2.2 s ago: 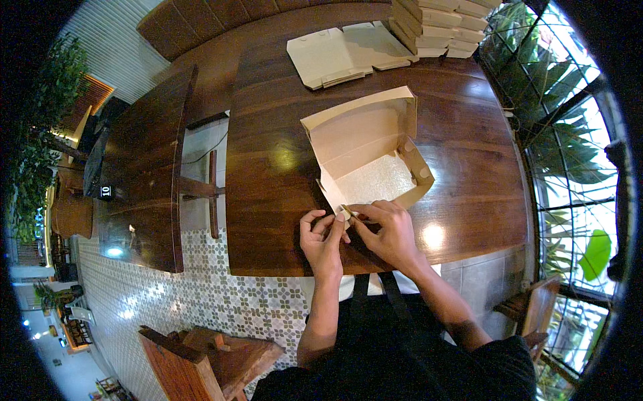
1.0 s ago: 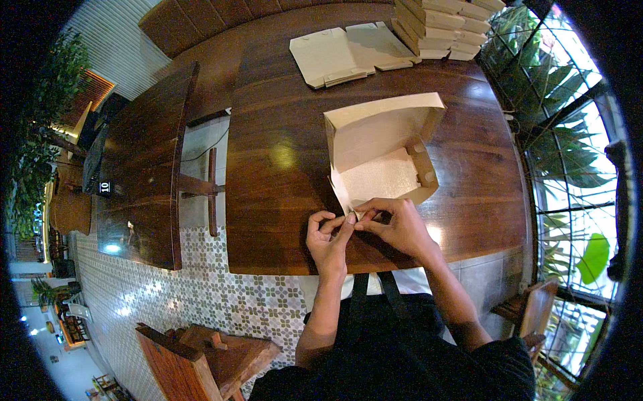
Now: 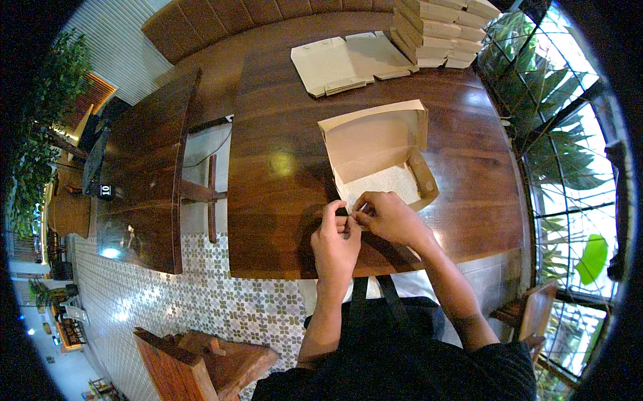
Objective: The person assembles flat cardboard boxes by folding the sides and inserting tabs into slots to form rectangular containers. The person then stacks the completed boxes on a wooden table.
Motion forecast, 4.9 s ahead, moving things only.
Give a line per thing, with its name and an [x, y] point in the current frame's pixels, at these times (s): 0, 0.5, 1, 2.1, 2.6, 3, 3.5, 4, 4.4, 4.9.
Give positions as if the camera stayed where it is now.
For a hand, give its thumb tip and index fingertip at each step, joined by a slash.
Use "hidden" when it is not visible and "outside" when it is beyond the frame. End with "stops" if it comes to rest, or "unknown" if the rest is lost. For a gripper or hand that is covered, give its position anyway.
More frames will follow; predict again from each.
folded brown cardboard box: [378, 160] [377, 157] [380, 155] [383, 168] [381, 164] [381, 164] [385, 163] [382, 168] [381, 172] [361, 174]
left hand: [354, 220]/[344, 204] [361, 221]/[346, 205] [356, 206]/[346, 199] [345, 200]/[347, 207] [342, 199]/[346, 207] [340, 200]/[345, 206] [345, 200]/[349, 205] [350, 202]/[343, 205] [341, 191]/[336, 198] [326, 185]/[317, 191]
right hand: [359, 214]/[362, 212] [358, 208]/[362, 206] [338, 192]/[350, 186] [355, 198]/[358, 195] [353, 197]/[354, 194] [352, 199]/[353, 196] [357, 201]/[356, 198] [353, 198]/[356, 201] [367, 196]/[365, 191] [406, 170]/[410, 160]

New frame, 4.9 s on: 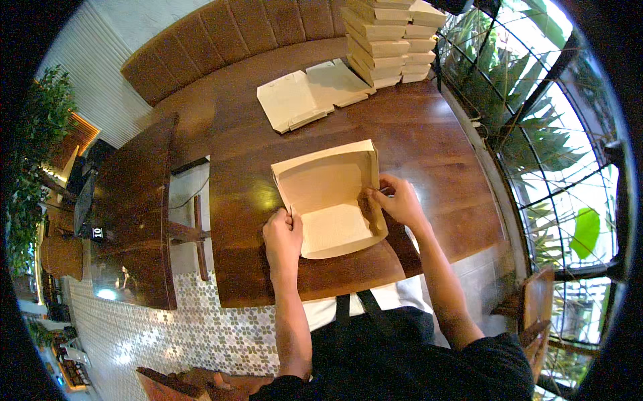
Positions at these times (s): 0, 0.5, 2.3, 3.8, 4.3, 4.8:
folded brown cardboard box: [330, 200] [329, 200] [366, 217] [413, 216] [418, 203] [405, 202]
left hand: [298, 214]/[291, 221] [289, 205]/[283, 211] [387, 259]/[335, 200] [392, 273]/[368, 237] [396, 264]/[365, 218] [395, 260]/[375, 236]
right hand: [371, 190]/[374, 180] [376, 183]/[375, 173] [381, 261]/[386, 184] [435, 201]/[404, 177] [427, 206]/[403, 189] [407, 211]/[395, 198]

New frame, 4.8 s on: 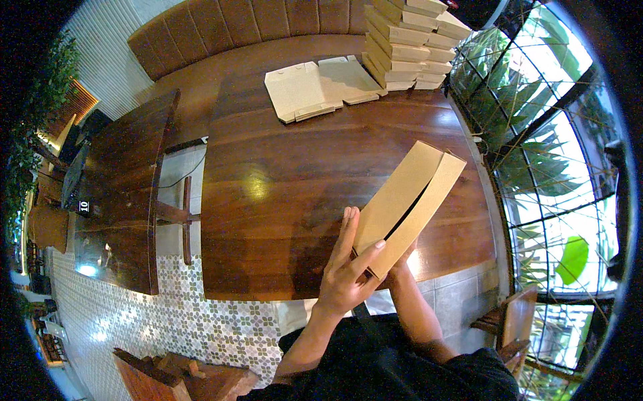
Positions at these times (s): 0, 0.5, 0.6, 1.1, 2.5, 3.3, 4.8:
folded brown cardboard box: [407, 210] [402, 205] [403, 205] [406, 203] [376, 215] [378, 234] [349, 234]
left hand: [392, 268]/[377, 242] [375, 255]/[350, 241] [373, 255]/[349, 241] [374, 252]/[354, 239] [385, 269]/[364, 214] [386, 274]/[358, 230] [326, 241]/[316, 212]
right hand: [405, 219]/[394, 204] [422, 214]/[397, 194] [419, 215]/[397, 195] [420, 213]/[397, 193] [387, 221]/[361, 211] [400, 231]/[366, 196] [360, 219]/[369, 190]

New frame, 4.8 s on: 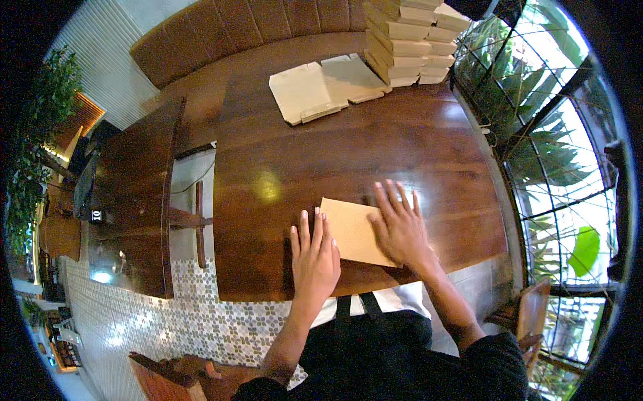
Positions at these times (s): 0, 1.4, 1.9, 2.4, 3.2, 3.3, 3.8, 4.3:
folded brown cardboard box: [360, 233] [354, 212] [346, 205] [346, 202] [353, 197] [346, 198] [364, 230] [345, 207]
left hand: [337, 241]/[326, 212] [302, 212]/[300, 199] [282, 211]/[297, 178] [287, 208]/[296, 181] [305, 210]/[306, 180] [304, 213]/[303, 182] [364, 224]/[354, 189] [336, 188]/[334, 172]
right hand: [369, 218]/[378, 188] [403, 208]/[397, 184] [405, 187]/[370, 159] unknown

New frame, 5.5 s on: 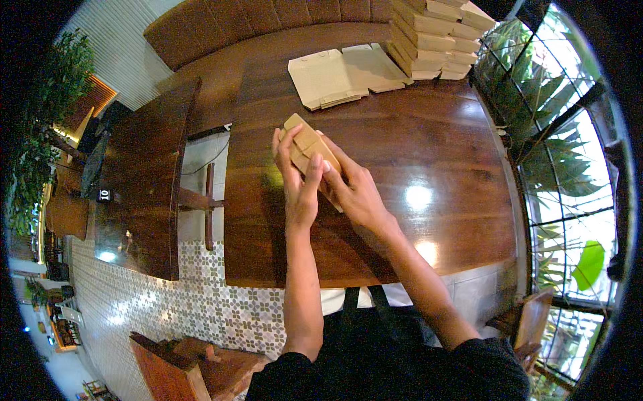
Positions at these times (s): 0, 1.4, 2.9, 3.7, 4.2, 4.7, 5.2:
folded brown cardboard box: [312, 155] [328, 198] [475, 0] stops
left hand: [304, 149]/[297, 127] [278, 178]/[305, 160] [385, 182]/[385, 178] [344, 102]/[337, 85] [331, 102]/[330, 97] [320, 91]/[319, 89] [315, 88]/[322, 76]
right hand: [321, 168]/[322, 140] [358, 220]/[345, 189] [506, 16]/[496, 12] [379, 140]/[390, 124] stops

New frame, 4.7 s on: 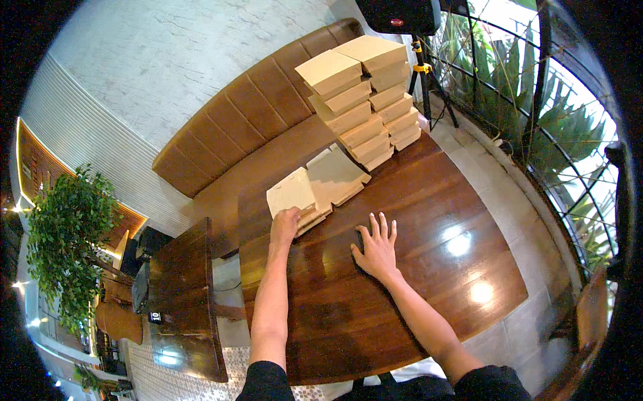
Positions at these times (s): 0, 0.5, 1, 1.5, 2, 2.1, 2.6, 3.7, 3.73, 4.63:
flat cardboard box blank: [314, 185] [313, 187] [312, 186] [302, 170] [294, 233] [320, 263] [354, 298] [358, 302] [357, 302] [352, 305]
left hand: [298, 216]/[297, 214] [292, 215]/[293, 203] [299, 225]/[298, 213] [280, 213]/[270, 193] [289, 280]/[288, 275] [318, 322]/[321, 314] [349, 302]/[342, 279] [351, 266]/[347, 247] stops
right hand: [354, 246]/[360, 227] [354, 246]/[361, 227] [353, 246]/[361, 227] [354, 246]/[361, 227] [364, 228]/[365, 219] [370, 222]/[365, 220] [400, 234]/[402, 223] [354, 296]/[357, 248] [354, 297]/[356, 248] [359, 305]/[364, 265]

